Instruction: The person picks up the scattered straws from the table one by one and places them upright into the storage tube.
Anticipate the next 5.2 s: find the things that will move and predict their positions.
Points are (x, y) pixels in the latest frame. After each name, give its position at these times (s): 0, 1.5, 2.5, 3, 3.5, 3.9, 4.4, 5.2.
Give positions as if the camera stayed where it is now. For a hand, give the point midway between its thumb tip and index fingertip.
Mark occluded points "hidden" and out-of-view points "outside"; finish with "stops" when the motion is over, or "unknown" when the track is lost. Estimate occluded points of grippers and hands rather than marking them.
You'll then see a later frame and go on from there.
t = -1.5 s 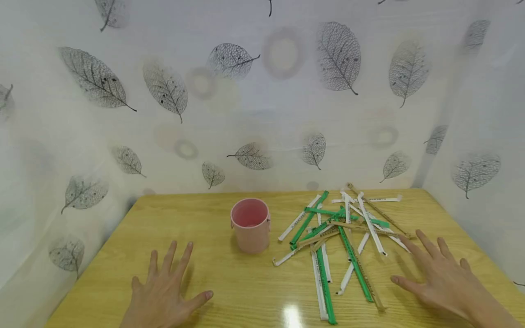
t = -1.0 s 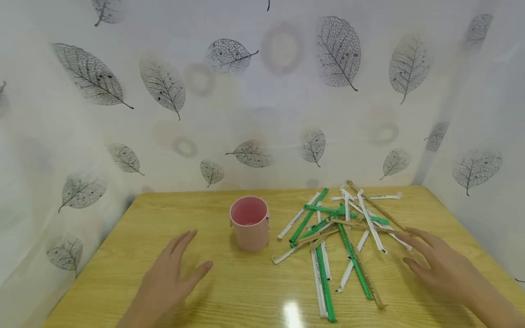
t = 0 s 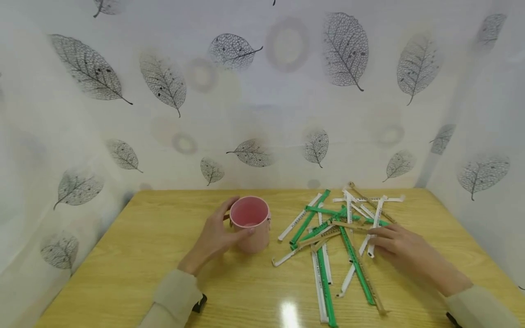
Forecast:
white wrapped straw: (377, 226) (313, 174) (266, 191) (265, 211) (267, 214) (247, 207) (247, 207) (241, 214)
brown wrapped straw: (306, 243) (306, 243) (306, 243) (306, 243) (306, 243) (306, 243) (301, 245) (303, 232)
right hand: (371, 247) (319, 155) (266, 170) (264, 188) (266, 192) (281, 199) (301, 246) (302, 235)

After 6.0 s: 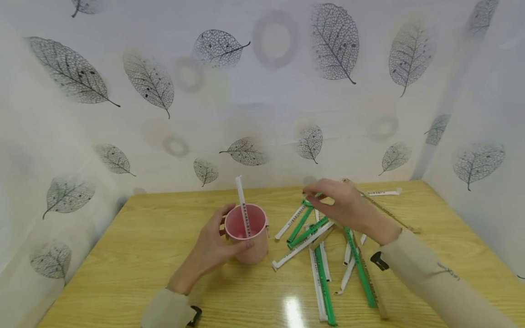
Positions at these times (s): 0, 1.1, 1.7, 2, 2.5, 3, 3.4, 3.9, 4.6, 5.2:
brown wrapped straw: (320, 206) (276, 169) (254, 185) (256, 192) (257, 203) (256, 209) (254, 202) (244, 203) stops
brown wrapped straw: (375, 227) (375, 227) (375, 227) (375, 227) (375, 227) (375, 227) (375, 227) hidden hidden (349, 212)
right hand: (306, 199) (280, 140) (253, 159) (254, 168) (255, 181) (252, 189) (254, 186) (284, 208) (334, 223) (330, 210)

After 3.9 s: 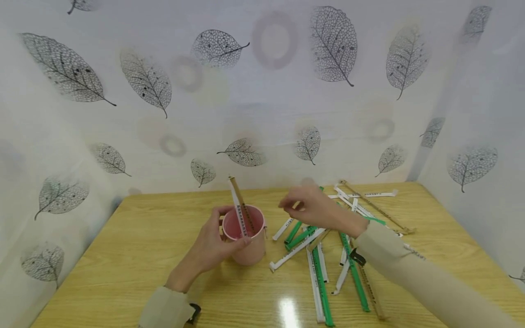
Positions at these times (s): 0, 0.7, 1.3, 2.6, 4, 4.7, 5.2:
brown wrapped straw: hidden hidden (347, 214) (344, 196) (264, 181) (254, 189) (257, 201)
right hand: (283, 209) (331, 224) (327, 211) (323, 173) (260, 155) (248, 166) (252, 180)

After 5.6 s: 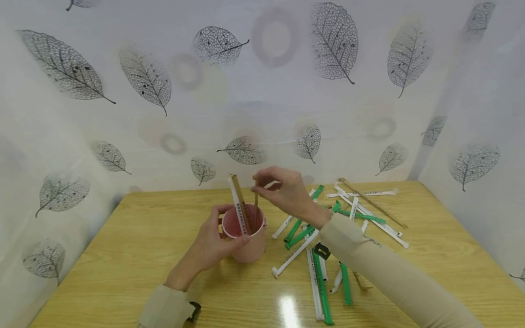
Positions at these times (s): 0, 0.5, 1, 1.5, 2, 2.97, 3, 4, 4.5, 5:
brown wrapped straw: (256, 206) (245, 198) stops
brown wrapped straw: (357, 277) (357, 277) (357, 277) (346, 250) (350, 252) (334, 199) (332, 199) (263, 169) (254, 195) (254, 205)
right hand: (253, 186) (260, 184) (298, 220) (330, 214) (328, 215) (329, 172) (327, 171) (262, 149) (250, 178) (259, 192)

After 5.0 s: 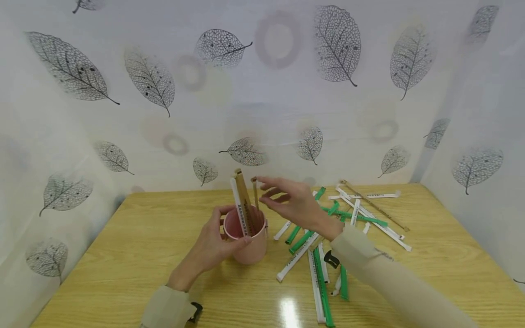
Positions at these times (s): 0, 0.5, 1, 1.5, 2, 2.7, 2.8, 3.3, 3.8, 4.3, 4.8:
brown wrapped straw: (256, 206) (243, 205) stops
brown wrapped straw: (317, 243) (315, 245) (314, 245) (321, 210) (316, 197) (265, 167) (258, 171) (257, 201) (256, 207) (243, 205) (243, 205)
green wrapped straw: (345, 214) (345, 214) (345, 214) (333, 209) (337, 234) stops
right hand: (261, 193) (311, 238) (313, 243) (309, 203) (310, 178) (270, 138) (261, 142) (254, 178) (258, 190) (279, 244) (277, 278)

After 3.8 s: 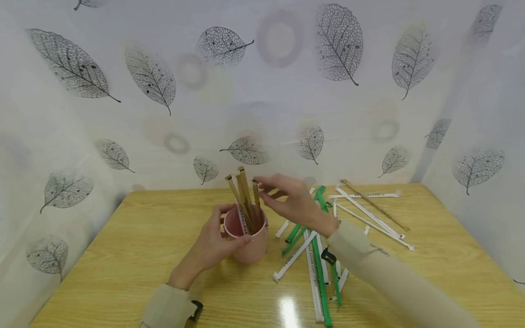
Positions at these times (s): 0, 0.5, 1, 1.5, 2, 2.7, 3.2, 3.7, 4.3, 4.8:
brown wrapped straw: (257, 206) (243, 204) stops
white wrapped straw: (299, 250) (299, 250) (303, 241) (292, 230) (295, 191) (264, 177) (259, 202) (249, 204) stops
green wrapped straw: (334, 266) (334, 266) (334, 266) (334, 266) (334, 266) (334, 266) (334, 266) (334, 266) (338, 260) (330, 247)
white wrapped straw: (345, 276) (345, 276) (345, 276) (345, 276) (345, 276) (345, 276) (345, 276) (345, 276) (361, 270) (363, 285)
right hand: (259, 188) (280, 243) (277, 277) (280, 246) (294, 169) (265, 150) (254, 183) (267, 191) (335, 278) (323, 262)

